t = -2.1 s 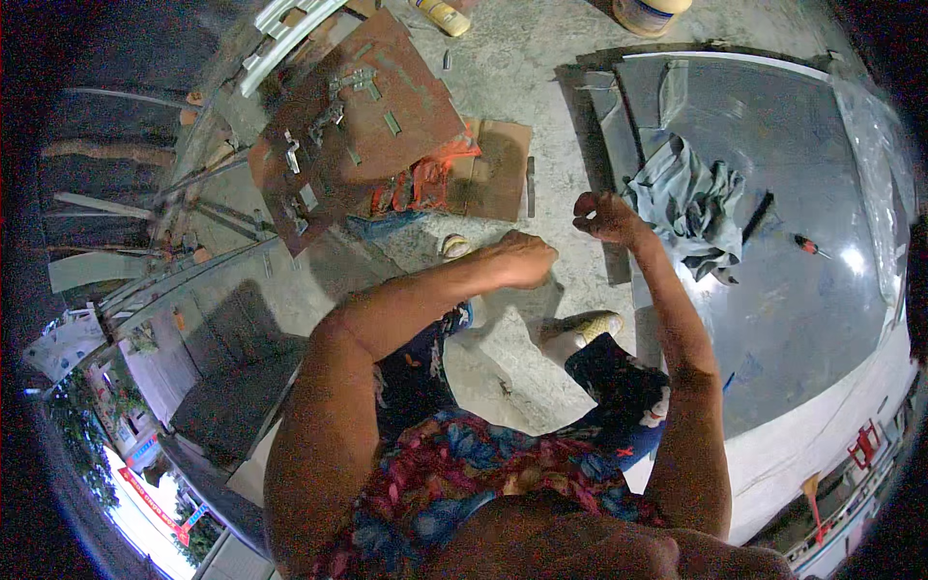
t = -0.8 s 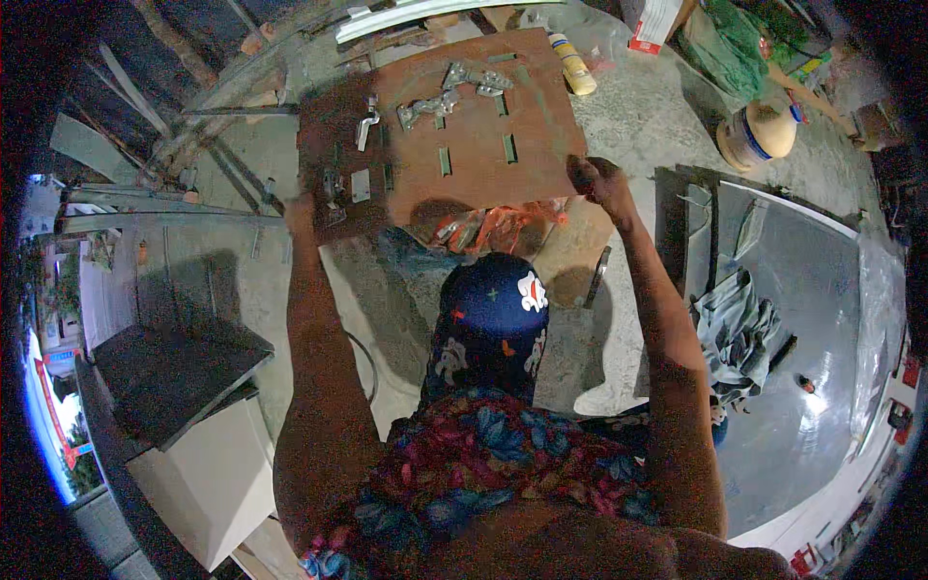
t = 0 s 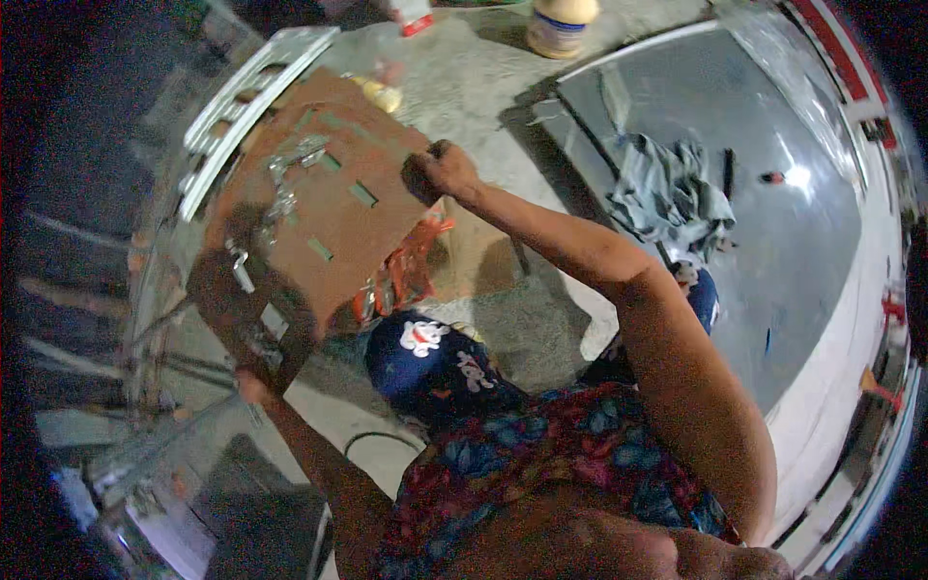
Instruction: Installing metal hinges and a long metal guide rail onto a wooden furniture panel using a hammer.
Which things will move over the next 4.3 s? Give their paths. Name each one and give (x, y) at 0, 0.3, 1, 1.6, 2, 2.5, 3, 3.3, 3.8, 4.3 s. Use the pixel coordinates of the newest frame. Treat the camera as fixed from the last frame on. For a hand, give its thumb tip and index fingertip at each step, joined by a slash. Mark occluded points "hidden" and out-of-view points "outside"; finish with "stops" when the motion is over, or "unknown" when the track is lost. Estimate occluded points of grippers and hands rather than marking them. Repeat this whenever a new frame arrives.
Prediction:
brown slotted wooden panel: (307, 217) (346, 161) (621, 144) (687, 257) (694, 271) (696, 273) (678, 244) (694, 261) (704, 265) (702, 259)
metal cabinet hinge: (239, 267) (239, 267) (239, 267) (239, 267) (239, 267) (239, 267) (239, 267) (239, 267) (239, 267) (728, 248)
left hand: (249, 360)/(237, 355) (195, 313)/(208, 303) (402, 72)/(394, 86) (595, 178)/(579, 181) (619, 197)/(605, 200) (616, 197)/(602, 200) (589, 158)/(573, 163) (619, 186)/(602, 189) (630, 214)/(615, 211) (623, 216)/(608, 207)
right hand: (419, 156)/(433, 158) (499, 129)/(498, 145) (715, 257)/(706, 257) (724, 380)/(704, 383) (714, 396)/(698, 401) (721, 399)/(702, 406) (718, 366)/(699, 371) (722, 379)/(710, 384) (756, 296)/(761, 299) (707, 251)/(738, 243)

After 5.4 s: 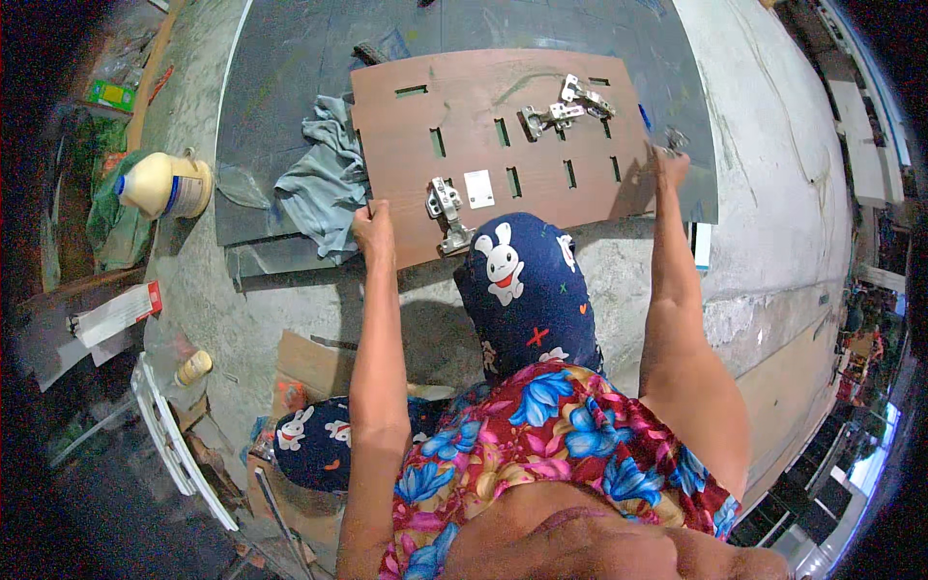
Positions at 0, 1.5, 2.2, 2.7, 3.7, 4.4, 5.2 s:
metal cabinet hinge: (448, 215) (448, 215) (448, 215) (448, 215) (448, 215) (449, 208) (480, 171)
metal cabinet hinge: (674, 142) (680, 183) (680, 183) hidden hidden hidden hidden
pair of metal cabinet hinges: (567, 107) (549, 127) (623, 93) (683, 138) (674, 148) stops
right hand: (651, 144)/(672, 151) (562, 125)/(555, 108) (605, 105)/(619, 106) (675, 145)/(678, 145) (558, 132)/(583, 106) (461, 221)/(463, 172) (505, 183)/(501, 160)

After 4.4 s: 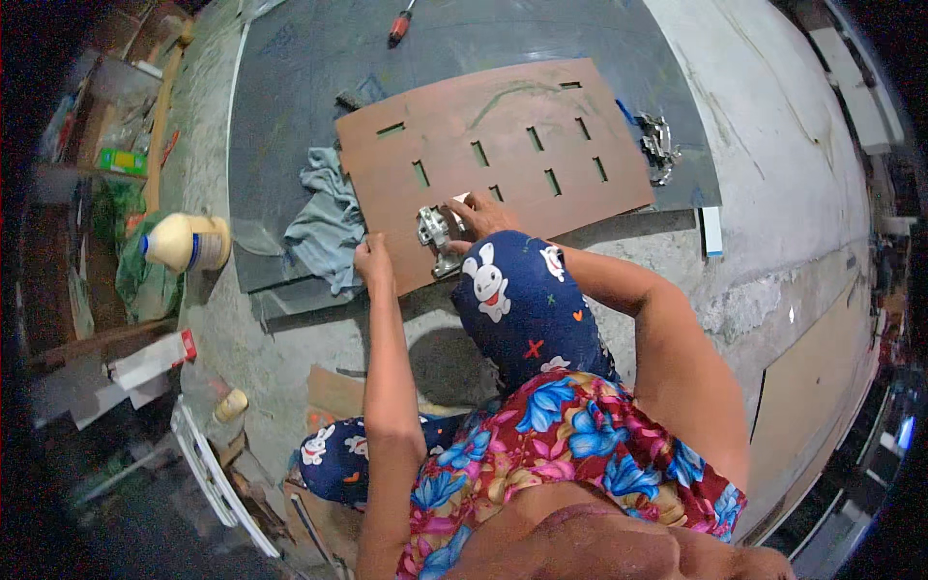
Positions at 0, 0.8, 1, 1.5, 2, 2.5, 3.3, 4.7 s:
brown slotted wooden panel: (486, 159) (487, 165) (493, 166) (451, 182) (481, 150) (480, 136) (503, 168) (486, 168)
metal cabinet hinge: (438, 238) (461, 199) (557, 134) (608, 133) hidden hidden hidden hidden
gray-blue cloth rag: (325, 220) (325, 220) (325, 220) (325, 220) (325, 220) (371, 200) (386, 96) (437, 147)
left hand: (376, 234)/(380, 240) (376, 235)/(377, 242) (375, 236)/(380, 244) (366, 244)/(370, 252) (400, 219)/(395, 224) (413, 218)/(408, 221) (390, 216)/(392, 220) (372, 232)/(375, 232)
right hand: (453, 248)/(447, 202) (488, 205)/(482, 184) (561, 147)/(567, 131) (615, 125)/(626, 118) (382, 206)/(355, 180) (363, 203)/(353, 192) (393, 98)/(384, 67) (466, 100)/(489, 66)

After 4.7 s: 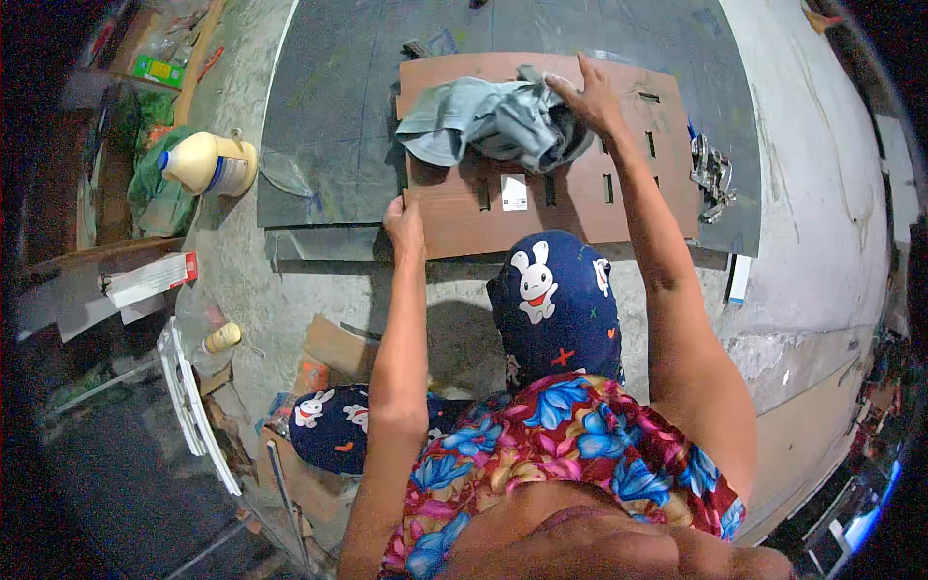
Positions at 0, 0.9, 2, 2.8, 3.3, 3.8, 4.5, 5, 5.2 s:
brown slotted wooden panel: (544, 157) (536, 151) (543, 149) (546, 130) (482, 102) (507, 83) (506, 88) (485, 97) (474, 101)
gray-blue cloth rag: (496, 122) (625, 85) (673, 222) (649, 225) (632, 187) (639, 111) (630, 73) (304, 10) (332, 105)
left hand: (412, 192)/(414, 194) (408, 193)/(406, 193) (413, 185)/(416, 186) (406, 156)/(403, 143) (292, 117)/(282, 111) (293, 58)/(283, 62) (291, 84)/(283, 88) (264, 109)/(263, 108) (247, 116)/(262, 109)
right hand: (543, 84)/(573, 56) (642, 98)/(640, 79) (676, 241)/(679, 235) (657, 232)/(643, 221) (643, 204)/(646, 190) (635, 162)/(647, 163) (627, 93)/(634, 94) (360, 42)/(365, 33) (433, 144)/(420, 126)

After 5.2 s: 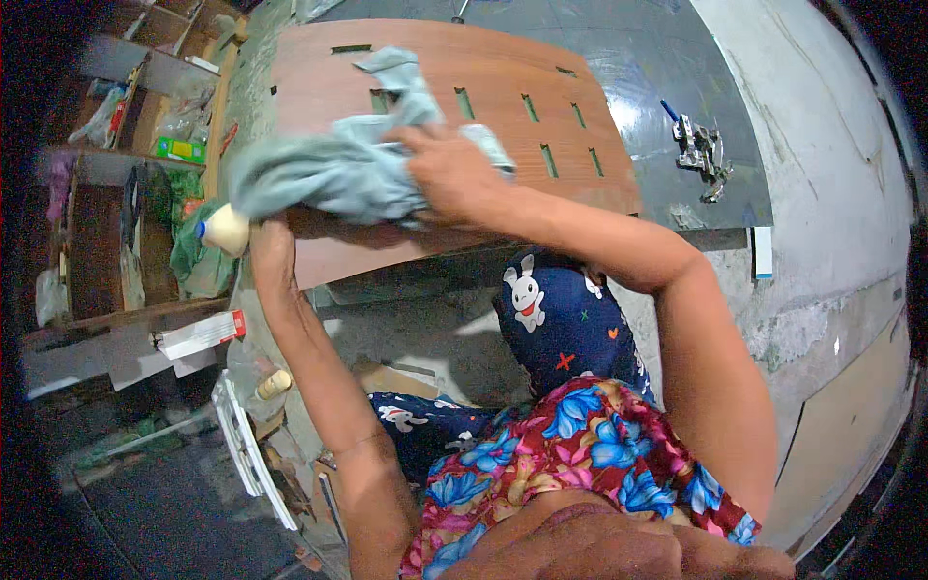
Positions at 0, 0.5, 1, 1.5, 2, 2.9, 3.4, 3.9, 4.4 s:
brown slotted wooden panel: (457, 138) (442, 134) (441, 145) (447, 147) (452, 154) (432, 161) (442, 161) (449, 127) (458, 122)
gray-blue cloth rag: (348, 162) (531, 135) (459, 35) (379, 166) (645, 150) (648, 176) (629, 201) (653, 159) (674, 144)
left hand: (272, 179)/(284, 172) (278, 165)/(317, 164) (277, 186)/(326, 175) (258, 197)/(290, 172) (279, 191)/(331, 177) (328, 191)/(339, 183) (343, 185)/(349, 180) (345, 144)/(355, 145) (356, 136)/(371, 135)
right hand: (425, 181)/(411, 168) (532, 178)/(537, 147) (481, 63)/(495, 56) (426, 175)/(423, 161) (635, 183)/(651, 179) (648, 200)/(662, 195) (597, 220)/(591, 218) (641, 119)/(636, 113) (673, 114)/(670, 102)

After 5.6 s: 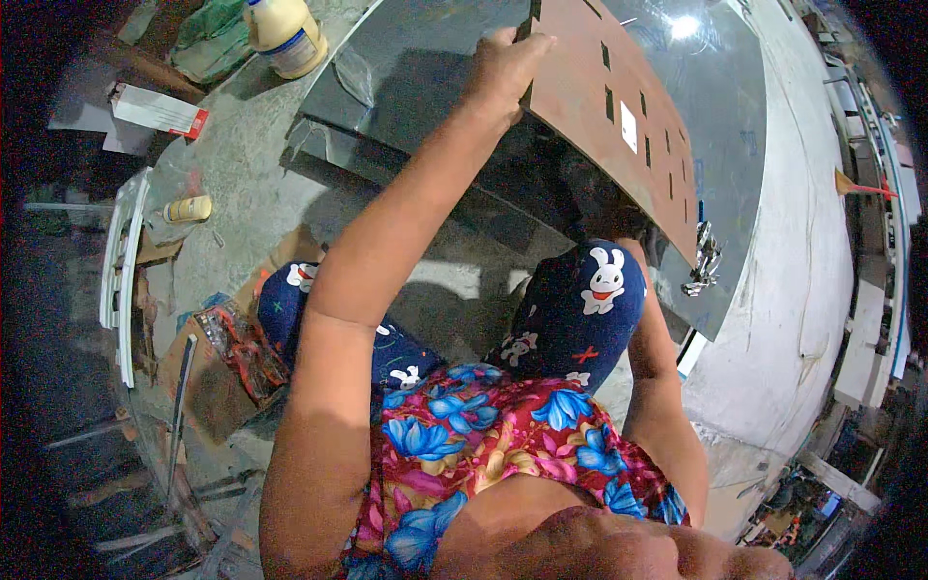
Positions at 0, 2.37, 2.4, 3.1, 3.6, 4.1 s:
brown slotted wooden panel: (621, 116) (587, 140) (582, 137) (609, 139) stops
claw hammer with blue and black handle: hidden (678, 197) (674, 194) (657, 164) (633, 176) (677, 209)
left hand: (585, 41)/(588, 45) (466, 102)/(463, 103) (458, 98)/(454, 95) (610, 155)/(605, 156) (604, 132)/(600, 146) (565, 166)/(563, 143)
right hand: (640, 227)/(632, 222) (652, 240)/(654, 235) (648, 237)/(650, 232) (644, 167)/(636, 153) (639, 201)/(653, 175) (660, 227)/(665, 218)

